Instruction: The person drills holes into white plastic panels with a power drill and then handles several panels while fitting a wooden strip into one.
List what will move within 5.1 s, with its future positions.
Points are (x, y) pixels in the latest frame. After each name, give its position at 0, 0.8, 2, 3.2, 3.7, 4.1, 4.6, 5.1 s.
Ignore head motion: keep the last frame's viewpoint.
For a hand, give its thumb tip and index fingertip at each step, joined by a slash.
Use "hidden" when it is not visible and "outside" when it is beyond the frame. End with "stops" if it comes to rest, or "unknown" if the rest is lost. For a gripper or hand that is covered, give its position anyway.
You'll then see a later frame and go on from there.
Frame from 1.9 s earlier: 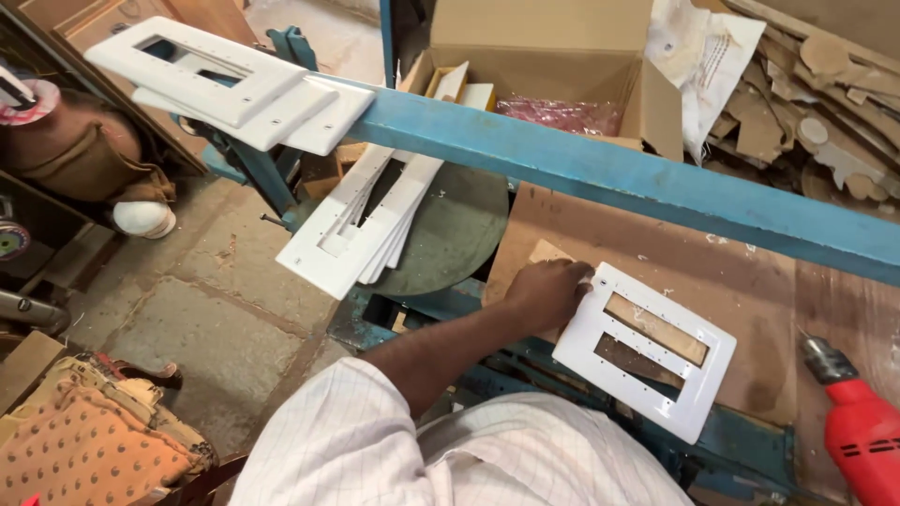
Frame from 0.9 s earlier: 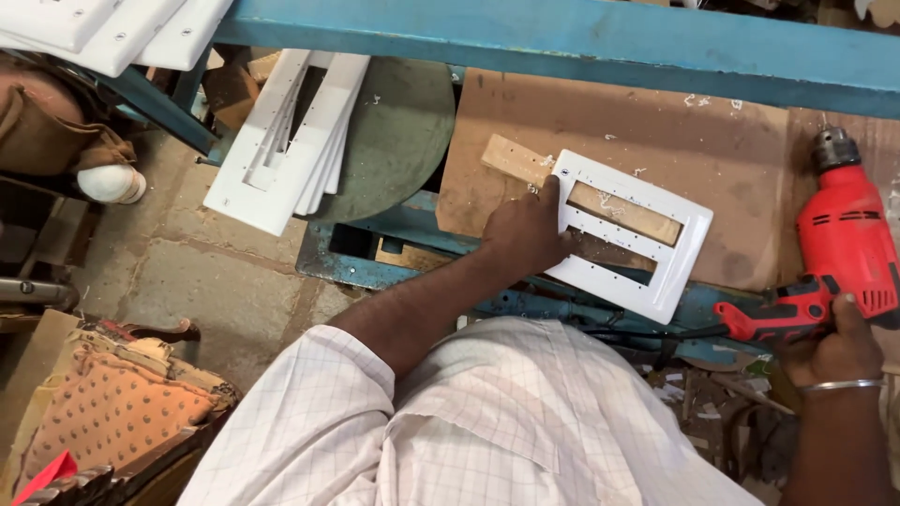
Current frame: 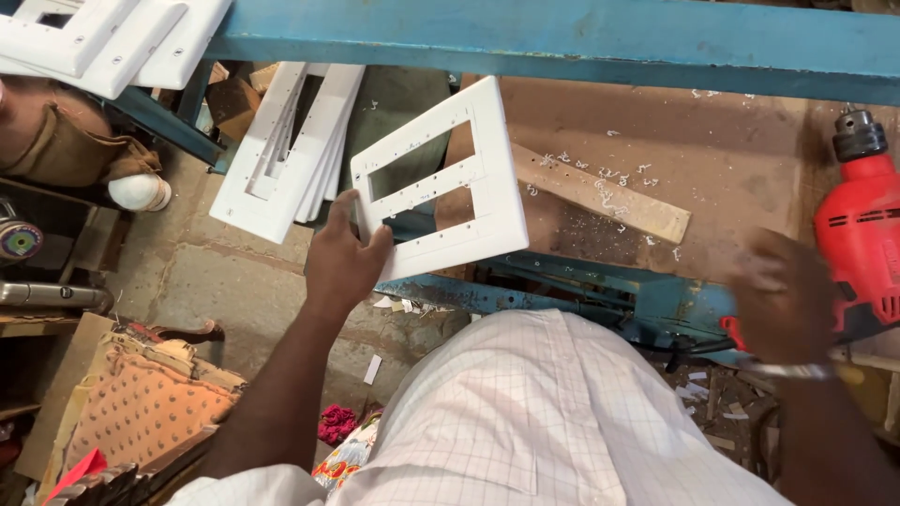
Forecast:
white plastic panel with two slots: (439, 183) (397, 220) (389, 222) (404, 227) (461, 217) (516, 209) (551, 209) (533, 217)
wooden strip: (596, 194) (757, 112) (763, 122) (579, 195) (558, 196) (569, 193) (580, 194) (574, 199)
left hand: (388, 232)/(350, 190) (351, 276)/(312, 236) (342, 276)/(308, 236) (352, 275)/(321, 234) (401, 247)/(368, 197) (455, 225)/(427, 173) (493, 219)/(464, 169) (483, 228)/(452, 185)
right hand: (753, 264)/(769, 251) (755, 151)/(769, 118) (748, 176)/(753, 160) (576, 230)/(546, 196) (587, 223)/(597, 168) (664, 234)/(690, 188) (654, 235)/(672, 196) (655, 235)/(671, 199)

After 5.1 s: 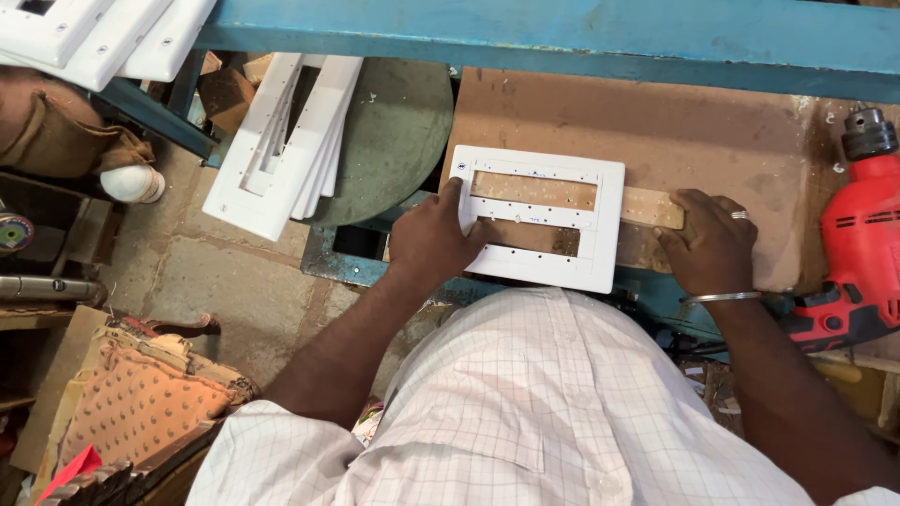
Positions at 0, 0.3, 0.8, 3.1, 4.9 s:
white plastic panel with two slots: (534, 216) (524, 216) (527, 219) (523, 217) (503, 210)
red power drill: (868, 233) (868, 233) (868, 233) (853, 279) (858, 311)
left hand: (483, 227)/(452, 182) (475, 227)/(449, 185) (477, 233)/(452, 188) (477, 198)/(477, 158) (469, 197)/(471, 162)
right hand: (659, 235)/(675, 199) (659, 234)/(676, 197) (608, 216)/(625, 168) (863, 361)/(868, 346) outside

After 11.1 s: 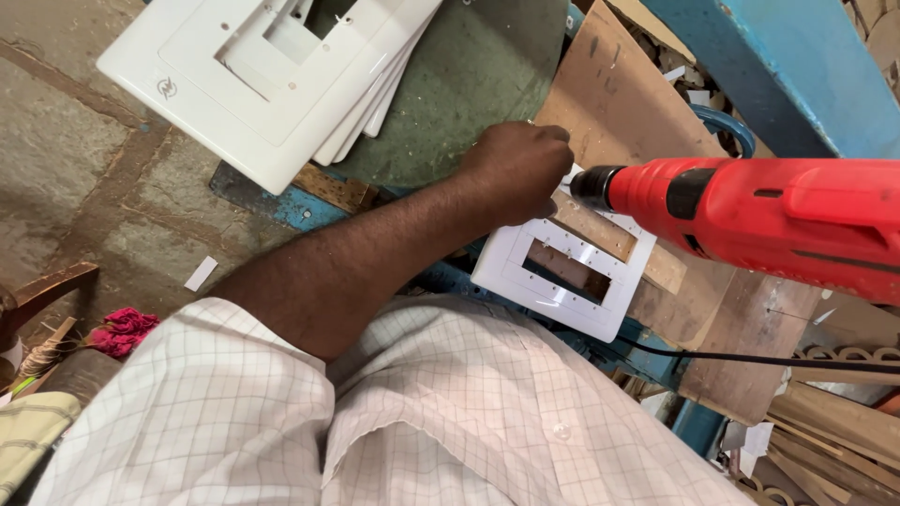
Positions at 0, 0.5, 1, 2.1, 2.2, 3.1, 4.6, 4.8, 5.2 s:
white plastic panel with two slots: (570, 253) (580, 250) (585, 258) (605, 264) (611, 267) (640, 369) (460, 399) (449, 391) (435, 399)
red power drill: hidden hidden (775, 351) (800, 329) (784, 329) stops
left hand: (538, 209)/(543, 179) (548, 208)/(557, 177) (569, 212)/(566, 170) (615, 229)/(596, 170) (620, 233)/(594, 178) (608, 365)/(564, 348) (367, 434)/(383, 400) outside/(351, 403) (360, 501)/(338, 402)

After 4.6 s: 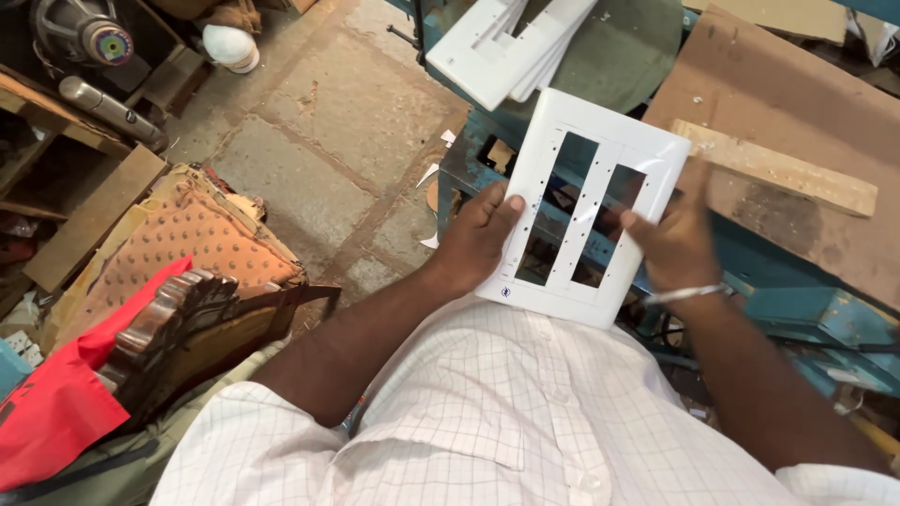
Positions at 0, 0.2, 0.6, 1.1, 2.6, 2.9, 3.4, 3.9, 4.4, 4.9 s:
white plastic panel with two slots: (584, 208) (577, 216) (566, 207) (430, 239) (412, 257) (422, 245) (420, 246) (408, 260) (390, 283) (388, 286)
wooden strip: (773, 169) (773, 169) (773, 169) (803, 100) (875, 134) stops
left hand: (521, 202)/(531, 208) (524, 269)/(512, 202) (514, 267)/(503, 216) (418, 290)/(399, 267) (407, 291)/(395, 294) (411, 271)/(402, 269) (406, 271)/(398, 264) (395, 281)/(388, 282) (378, 303)/(372, 304) (376, 307)/(370, 306)
right hand: (608, 228)/(662, 164) (609, 244)/(620, 206) (648, 231)/(641, 199) (834, 166)/(845, 132) (699, 316)/(694, 299) (720, 389)/(712, 388) (712, 414)/(717, 409) (726, 308)/(733, 298) (743, 296)/(739, 288) (736, 295)/(743, 286)

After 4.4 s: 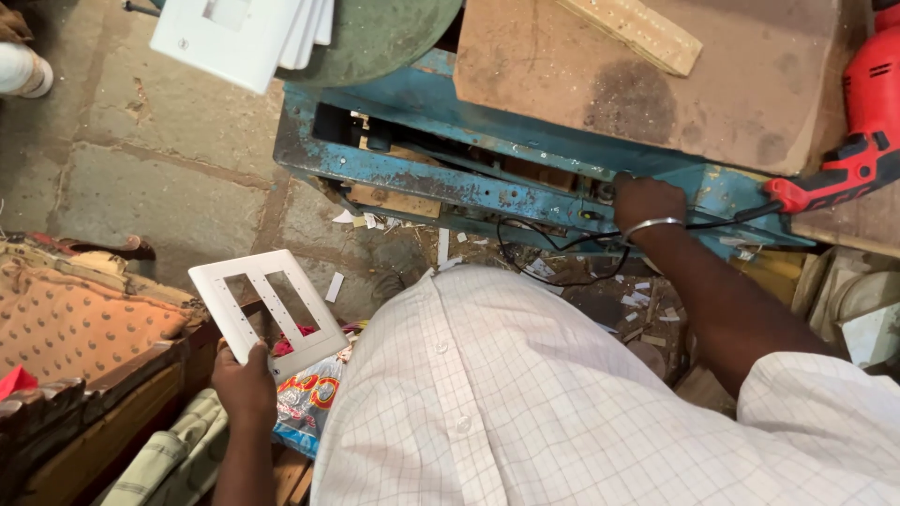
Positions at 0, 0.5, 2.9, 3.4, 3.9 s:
white plastic panel with two slots: (269, 313) (270, 316) (347, 427) hidden hidden
red power drill: (877, 96) (877, 96) (383, 201) (358, 153) (388, 207)
left hand: (261, 342)/(258, 343) (262, 346)/(258, 344) (360, 469)/(347, 468) unknown
right hand: (628, 201)/(625, 191) (618, 205)/(625, 192) (402, 232)/(386, 201) (377, 203)/(381, 187) (430, 230)/(421, 212)

